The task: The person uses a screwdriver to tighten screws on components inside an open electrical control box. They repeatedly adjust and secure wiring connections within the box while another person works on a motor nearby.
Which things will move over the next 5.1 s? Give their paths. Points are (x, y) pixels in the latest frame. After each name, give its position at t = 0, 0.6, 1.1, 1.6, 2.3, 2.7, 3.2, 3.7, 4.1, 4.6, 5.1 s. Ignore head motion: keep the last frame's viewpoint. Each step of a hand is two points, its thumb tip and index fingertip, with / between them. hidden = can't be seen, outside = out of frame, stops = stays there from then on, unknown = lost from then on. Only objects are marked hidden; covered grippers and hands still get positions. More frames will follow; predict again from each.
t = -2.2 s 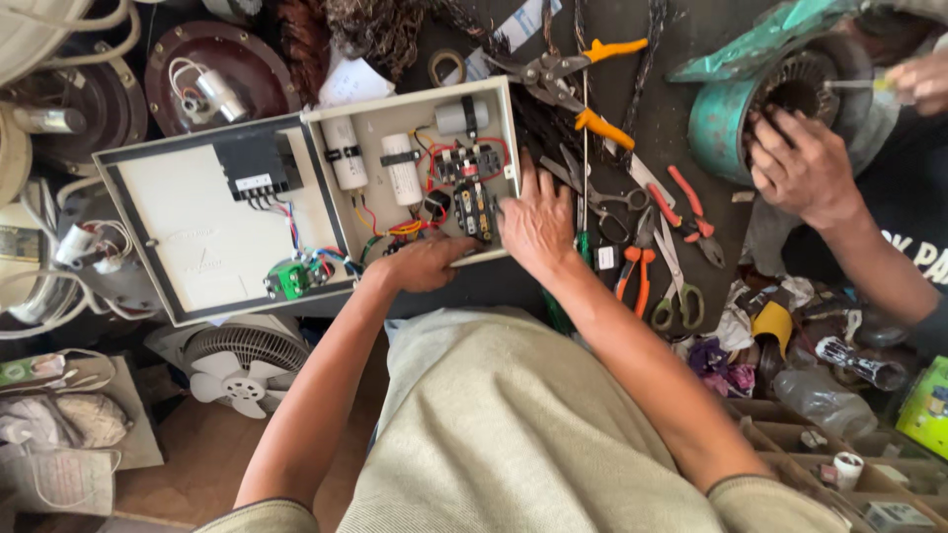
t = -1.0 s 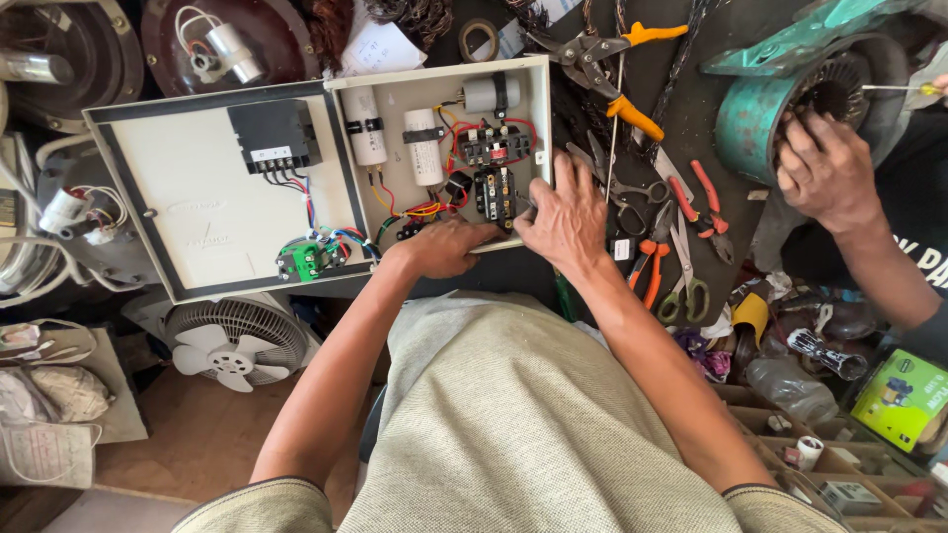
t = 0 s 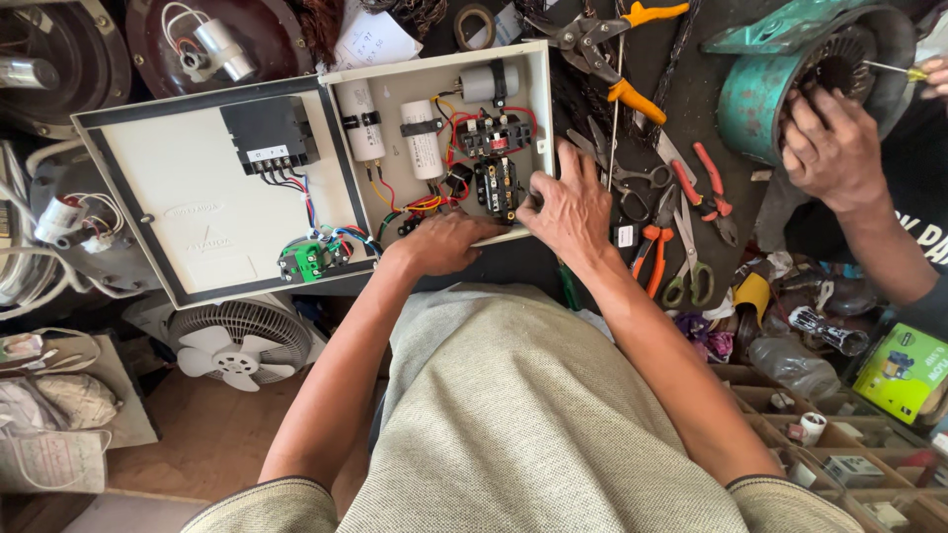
left hand: (477, 256)/(504, 228) (476, 254)/(505, 227) (477, 254)/(505, 227) (476, 254)/(504, 226) (481, 257)/(503, 229) (501, 219)/(507, 153) (497, 212)/(500, 128) (474, 218)/(475, 196) (500, 251)/(492, 231) (493, 243)/(510, 223) (501, 251)/(508, 218)
right hand: (532, 203)/(545, 194) (531, 203)/(544, 196) (529, 202)/(545, 195) (525, 201)/(538, 194) (525, 205)/(539, 188) (529, 198)/(542, 187) (529, 199)/(544, 190) (554, 222)/(553, 217) (536, 250)/(530, 221) (537, 246)/(525, 214) (537, 249)/(529, 209)

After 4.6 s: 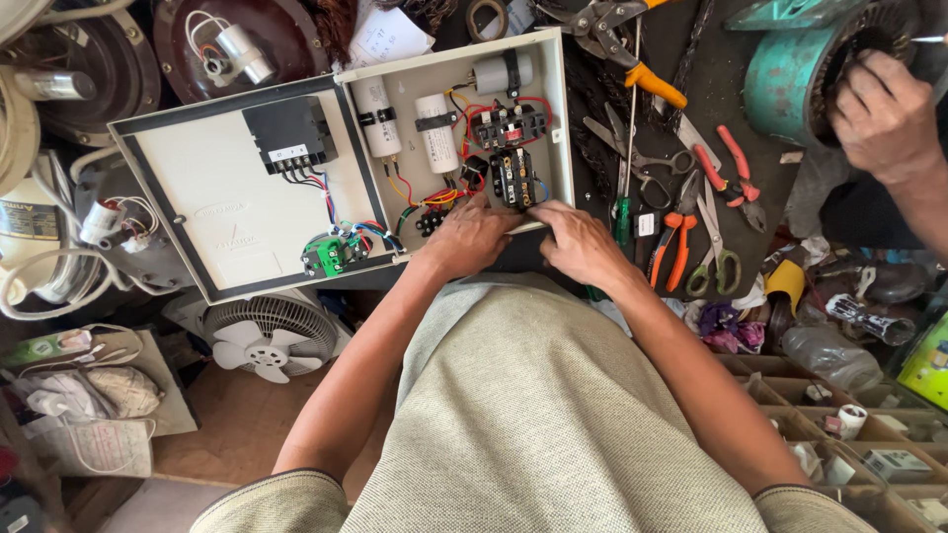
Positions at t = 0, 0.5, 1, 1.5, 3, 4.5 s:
left hand: (505, 241)/(521, 220) (513, 248)/(520, 215) (485, 229)/(483, 208) (495, 226)/(479, 198) (485, 243)/(464, 206) (498, 235)/(471, 222)
right hand: (549, 242)/(536, 210) (549, 245)/(541, 205) (556, 238)/(546, 212) (562, 220)/(550, 201) (492, 189)/(471, 157) (468, 169)/(465, 144)

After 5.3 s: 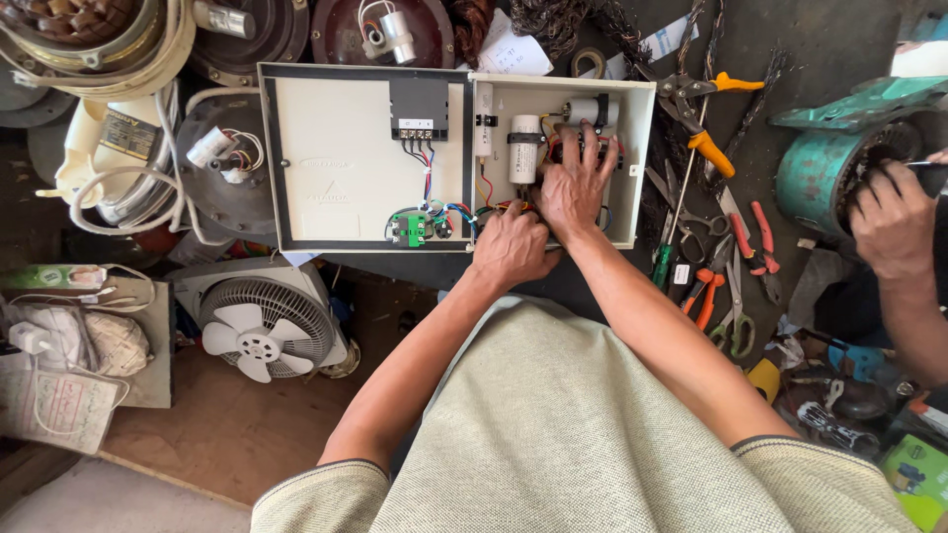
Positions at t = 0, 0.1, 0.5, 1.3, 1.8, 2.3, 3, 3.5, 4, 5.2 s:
stubby black screwdriver: hidden hidden (592, 187) (658, 260) (620, 233) (644, 241) (617, 235) (630, 235) (616, 227) (610, 234)
left hand: (557, 255)/(535, 242) (555, 255)/(532, 242) (547, 234)/(540, 222) (558, 221)/(562, 206) (556, 224)/(567, 201) (569, 236)/(566, 224) (591, 263)/(585, 243) (587, 264)/(581, 244) (581, 268)/(586, 244) (577, 270)/(586, 241)
right hand: (543, 178)/(545, 174) (540, 186)/(546, 172) (569, 189)/(580, 184) (641, 252)/(645, 243) (609, 231)/(613, 219) (628, 236)/(633, 225) (615, 240)/(616, 236) (629, 238)/(629, 234) (617, 234)/(617, 231) (604, 239)/(603, 229)

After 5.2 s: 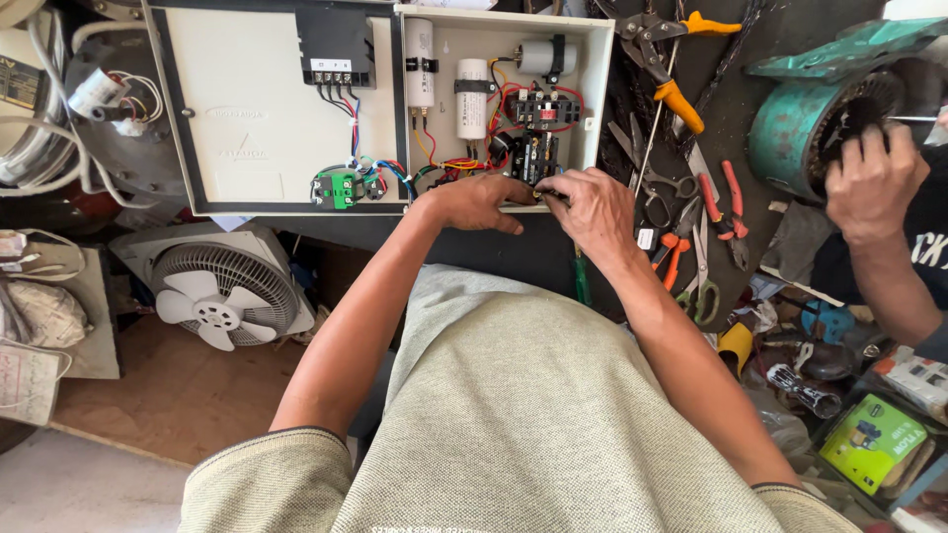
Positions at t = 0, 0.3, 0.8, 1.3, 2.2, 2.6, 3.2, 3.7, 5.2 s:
green screwdriver with yellow shaft: (581, 271) (581, 271) (581, 271) (581, 271) (581, 271) (581, 271) (581, 271) (581, 271) (606, 220)
stubby black screwdriver: (551, 194) (545, 192) (545, 184) (539, 177) (534, 171) (556, 180) (587, 194) (614, 206) hidden
left hand: (518, 234)/(531, 202) (520, 235)/(530, 201) (521, 237)/(530, 200) (516, 232)/(529, 198) (511, 206)/(511, 195) (518, 190)/(495, 169) (523, 187)/(503, 160) stops
right hand: (545, 199)/(543, 188) (540, 197)/(539, 185) (537, 193)/(538, 183) (534, 185)/(534, 175) (535, 177)/(538, 161) (548, 166)/(532, 149) (548, 166)/(535, 146) (598, 201)/(609, 193) (590, 228)/(623, 227)

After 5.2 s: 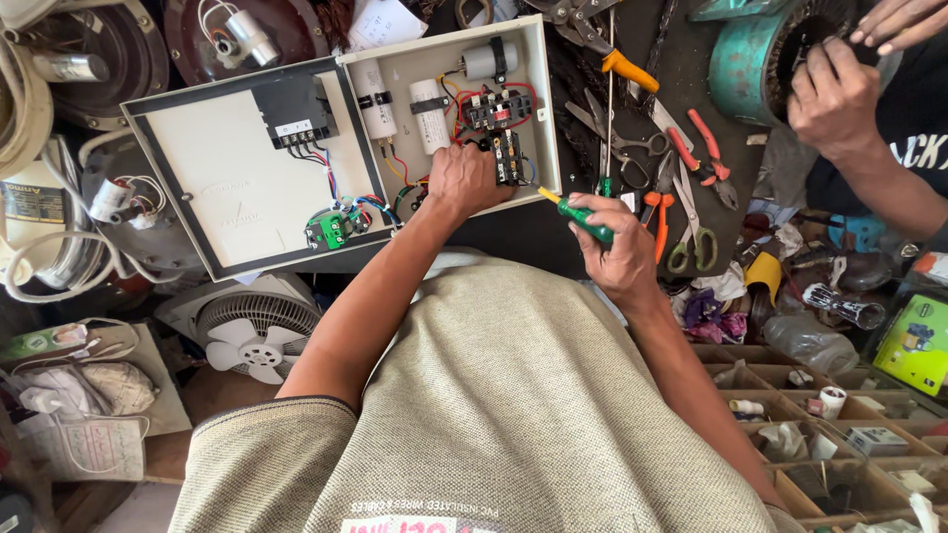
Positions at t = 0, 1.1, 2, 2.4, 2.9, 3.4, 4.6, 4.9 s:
green screwdriver with yellow shaft: (578, 216) (579, 212) (580, 198) (575, 184) (551, 191) (557, 188) stops
right hand: (569, 223)/(596, 218) (575, 221)/(593, 212) (576, 210)/(587, 190) (570, 193)/(581, 165) (545, 208)/(535, 169) (549, 199)/(563, 168) (550, 196)/(559, 158) (550, 196)/(565, 157)

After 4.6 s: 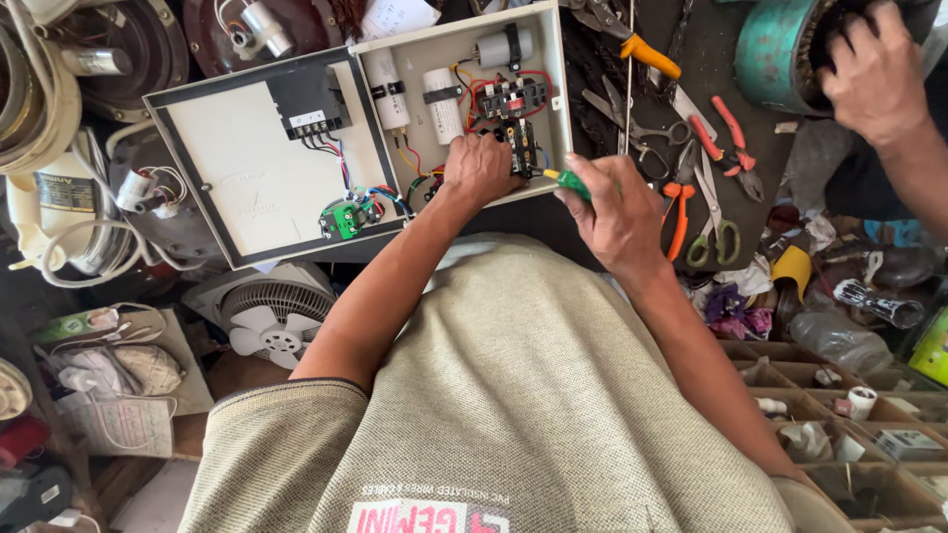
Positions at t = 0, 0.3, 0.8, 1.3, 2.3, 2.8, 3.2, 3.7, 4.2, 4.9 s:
right hand: (562, 188)/(572, 149) (562, 189)/(577, 148) (569, 200)/(562, 160) (556, 184)/(565, 135) (555, 205)/(561, 165) (575, 207)/(562, 161) (560, 205)/(564, 166) (571, 195)/(575, 165) stops

